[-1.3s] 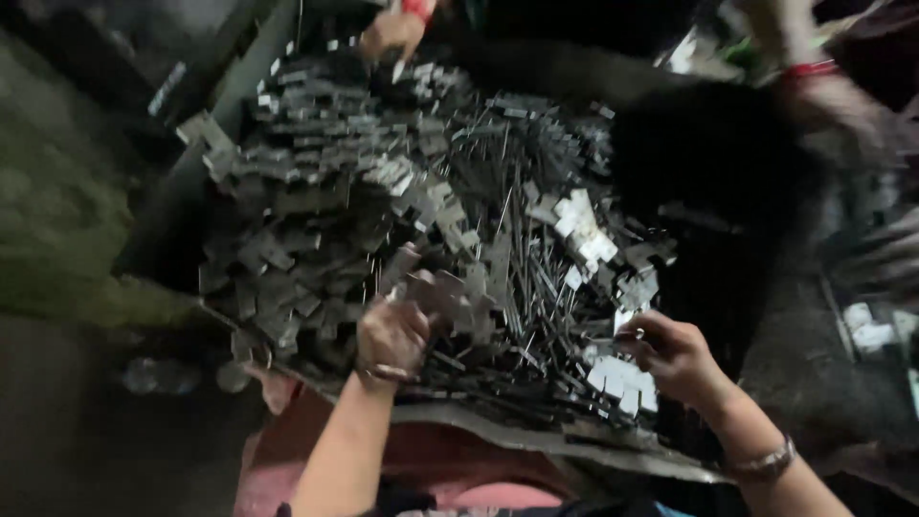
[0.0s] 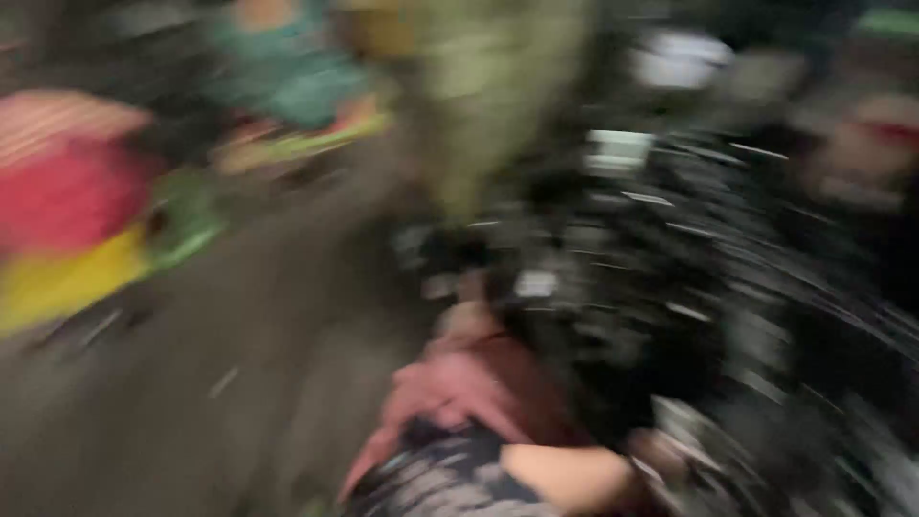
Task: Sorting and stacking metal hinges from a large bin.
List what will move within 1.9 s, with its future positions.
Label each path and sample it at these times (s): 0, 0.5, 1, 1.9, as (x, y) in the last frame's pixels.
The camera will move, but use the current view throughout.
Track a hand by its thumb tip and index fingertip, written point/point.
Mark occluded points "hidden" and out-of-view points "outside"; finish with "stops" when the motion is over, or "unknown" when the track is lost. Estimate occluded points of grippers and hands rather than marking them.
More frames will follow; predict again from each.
small stack of metal hinges: (689, 438) (664, 437) (634, 435) (565, 331)
left hand: (469, 351)/(474, 342) (308, 381)/(306, 370) (424, 358)/(421, 346) (589, 347)/(586, 319)

